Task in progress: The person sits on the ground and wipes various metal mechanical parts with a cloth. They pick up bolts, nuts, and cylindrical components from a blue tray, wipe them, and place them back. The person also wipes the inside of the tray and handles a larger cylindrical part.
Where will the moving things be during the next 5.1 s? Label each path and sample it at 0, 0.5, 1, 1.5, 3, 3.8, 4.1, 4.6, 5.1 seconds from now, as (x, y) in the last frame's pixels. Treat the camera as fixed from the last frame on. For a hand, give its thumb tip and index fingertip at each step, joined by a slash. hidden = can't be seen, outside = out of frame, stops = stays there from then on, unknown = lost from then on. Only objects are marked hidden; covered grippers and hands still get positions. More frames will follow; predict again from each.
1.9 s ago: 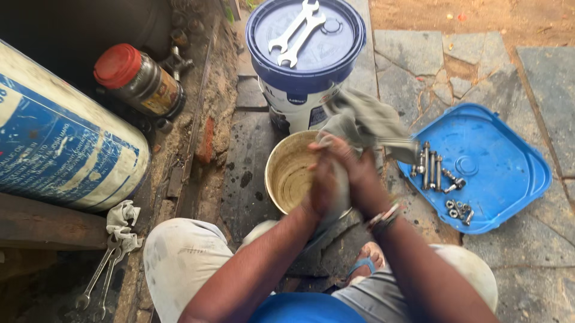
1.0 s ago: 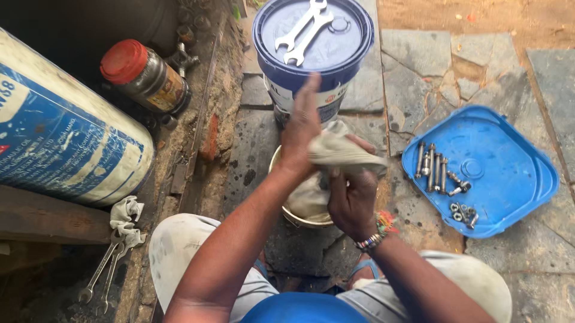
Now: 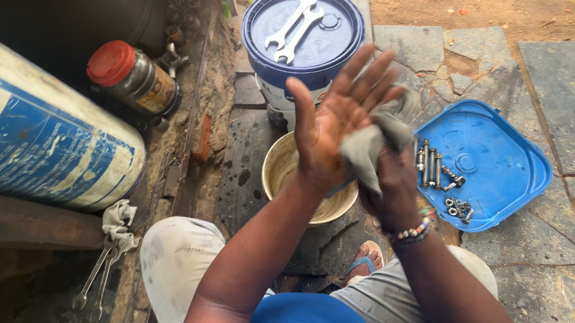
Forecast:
grey cloth rag: (377, 136) (350, 125) (352, 154) (325, 167) (326, 174) (279, 266) (252, 276) (277, 242) (256, 243)
blue plastic tray: (471, 165) (471, 165) (471, 165) (471, 165) (400, 114) (388, 163) (324, 180) (318, 173) (322, 169)
metal ball joint: (457, 180) (457, 180) (457, 180) (457, 180) (403, 143) (418, 202) (347, 204) (336, 194) (342, 194)
metal hex nut: hidden hidden hidden hidden (386, 138) (388, 196) (326, 203) (322, 192) (324, 191)
left hand: (282, 81)/(361, 46) (356, 161)/(354, 145) (351, 156)/(351, 149) (324, 149)/(325, 149) (327, 152)/(329, 155) (285, 239)/(293, 233) (253, 249)/(261, 247) (272, 221)/(270, 223) (245, 217)/(251, 213)
right hand: (348, 167)/(352, 151) (357, 128)/(365, 99) (362, 152)/(358, 141) (378, 154)/(368, 142) (476, 164)/(465, 177) (498, 228)/(496, 256) (421, 211)/(422, 234) (385, 206)/(384, 219) (385, 192)/(398, 198)

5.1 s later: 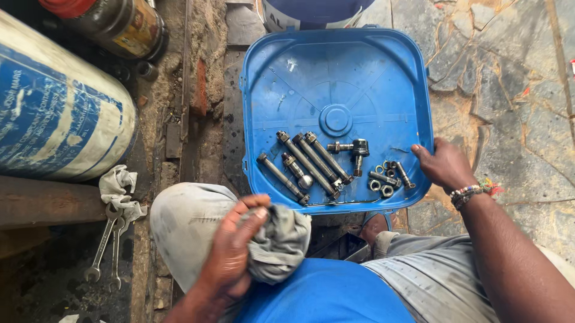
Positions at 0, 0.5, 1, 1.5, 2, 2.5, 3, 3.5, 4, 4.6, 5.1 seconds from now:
grey cloth rag: (279, 240) (275, 68) (436, 103) (388, 123) (392, 155) (387, 136) (240, 77) (370, 133) (343, 147) (358, 159) (345, 138)
blue plastic tray: (336, 121) (342, 143) stops
metal ball joint: (358, 149) (362, 164) hidden hidden hidden hidden (372, 162) (396, 136) (399, 139) (366, 161) (390, 136)
metal hex nut: (337, 147) (339, 163) hidden hidden hidden hidden (349, 163) hidden hidden hidden hidden
left hand: (259, 209)/(263, 199) (223, 52)/(260, 28) (379, 179)/(389, 148) (369, 150)/(353, 121) (381, 126)/(381, 118) (427, 185)/(421, 154) (192, 67)/(223, 46) (354, 140)/(353, 120) (336, 128)/(339, 112) (358, 123)/(366, 128) (353, 139)/(359, 124)
right hand: (415, 146)/(427, 151) (379, 137)/(373, 99) (385, 122)/(390, 86) (428, 104)/(373, 87) (397, 124)/(332, 120) (346, 152)/(341, 113) (372, 165)/(377, 138) (375, 148)/(379, 113) (388, 162)/(400, 122) (377, 171)/(373, 142) (392, 163)/(380, 134)

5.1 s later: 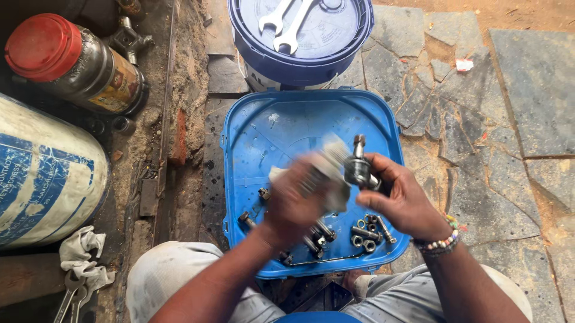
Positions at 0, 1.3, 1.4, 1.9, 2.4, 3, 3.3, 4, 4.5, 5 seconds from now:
grey cloth rag: (322, 172) (341, 183) (339, 231) (325, 176) (340, 207) (375, 173) (342, 177) (355, 214) (351, 183) (351, 156)
metal ball joint: (359, 170) (359, 175) (364, 180) (366, 169) (345, 165) (299, 151) (320, 166) (327, 179) (314, 169) (305, 162)
metal hex nut: hidden hidden hidden hidden hidden (317, 147) hidden hidden hidden (335, 169)
left hand: (329, 173)/(334, 160) (347, 194)/(341, 180) (349, 194)/(351, 201) (319, 157)/(339, 163) (330, 160)/(319, 152) (295, 136)/(301, 139) (326, 163)/(326, 160) (331, 174)/(328, 167) (328, 166)/(321, 162) (310, 154)/(307, 153)
right hand: (362, 194)/(351, 169) (368, 163)/(355, 169) (375, 169)/(357, 170) (391, 148)/(359, 159) (335, 186)/(341, 157) (385, 154)/(385, 120) (339, 188)/(342, 173) (343, 182)/(338, 175) (363, 148)/(363, 141) (347, 165)/(334, 164)

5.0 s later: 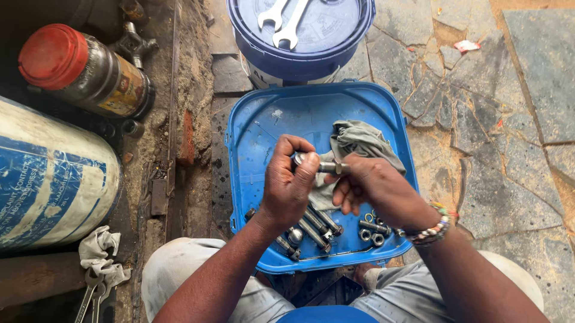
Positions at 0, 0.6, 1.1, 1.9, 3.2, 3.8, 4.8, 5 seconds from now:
grey cloth rag: (355, 153) (355, 153) (355, 153) (355, 153) (355, 153) (345, 164) (345, 176) (343, 165)
metal ball joint: (307, 162) (309, 166) (306, 165) (307, 165) (308, 165) (296, 155) (330, 171) (331, 170)
metal hex nut: (339, 168) (342, 172) (342, 171) (347, 169) (350, 171) hidden hidden hidden
left hand: (312, 154)/(309, 153) (317, 157)/(313, 155) (313, 157)/(311, 155) (315, 157)/(311, 155) (315, 156)/(312, 155) (298, 144)/(297, 145) (333, 161)/(334, 159) (325, 151)/(330, 157)
right hand: (350, 164)/(338, 163) (361, 161)/(351, 157) (360, 162)/(349, 163) (362, 160)/(351, 155) (358, 161)/(345, 160) (362, 168)/(366, 163) (356, 152)/(358, 169) (368, 142)/(366, 160)

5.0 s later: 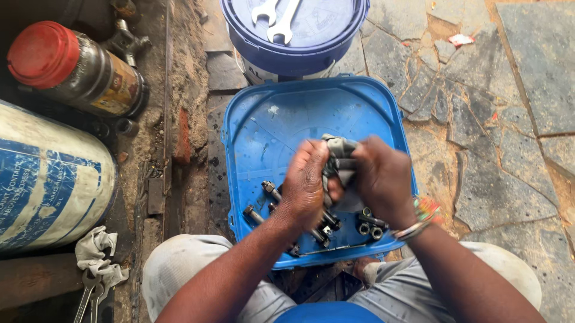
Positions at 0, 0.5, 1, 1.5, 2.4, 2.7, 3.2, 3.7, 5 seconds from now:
grey cloth rag: (340, 161) (337, 161) (343, 161) (346, 170) (350, 176) (346, 170) (346, 167) (340, 163) (349, 179)
metal ball joint: (329, 168) (317, 160) (334, 179) (325, 175) (337, 177) (329, 174) (334, 181) (327, 170) (309, 179)
left hand: (323, 148)/(328, 155) (333, 154)/(329, 154) (346, 163)/(342, 151) (331, 156)/(331, 174) (330, 205)/(338, 157) (335, 157)/(331, 161) (341, 162)/(339, 158) (337, 168)/(336, 162) (301, 152)/(307, 167)
right hand: (365, 139)/(364, 157) (336, 181)/(342, 156) (344, 158)/(352, 158) (341, 166)/(351, 164) (350, 164)/(356, 159) (351, 167)/(354, 162) (352, 165)/(357, 158) (340, 176)/(350, 166) (366, 135)/(364, 133)

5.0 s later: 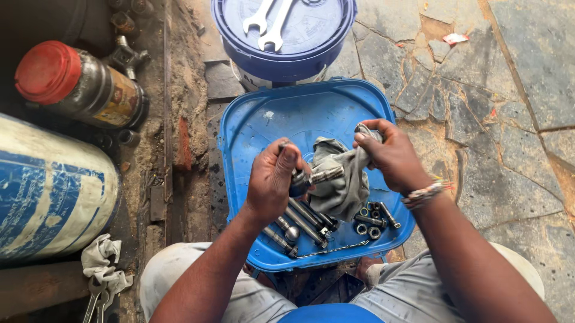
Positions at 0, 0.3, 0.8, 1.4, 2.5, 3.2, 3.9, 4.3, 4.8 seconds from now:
grey cloth rag: (343, 178) (333, 181) (335, 177) (341, 180) (339, 189) (332, 183) (337, 189) stops
metal ball joint: (302, 179) (306, 180) (272, 155) (306, 177) (306, 169) (298, 194) (304, 188) (307, 191) (311, 202)
left hand: (292, 153)/(300, 167) (306, 148)/(313, 162) (287, 136)/(287, 148) (322, 161)/(323, 158) (325, 159)/(325, 158) (309, 175)/(311, 173) (324, 171)/(329, 158) (327, 170)/(334, 163) (318, 169)/(330, 164)
right hand: (358, 133)/(357, 131) (336, 177)/(323, 163) (373, 136)/(356, 139) (353, 154)/(349, 149) (342, 160)/(336, 146) (335, 151)/(328, 142) (337, 164)/(331, 145) (335, 170)/(327, 153) (331, 173)/(324, 152)

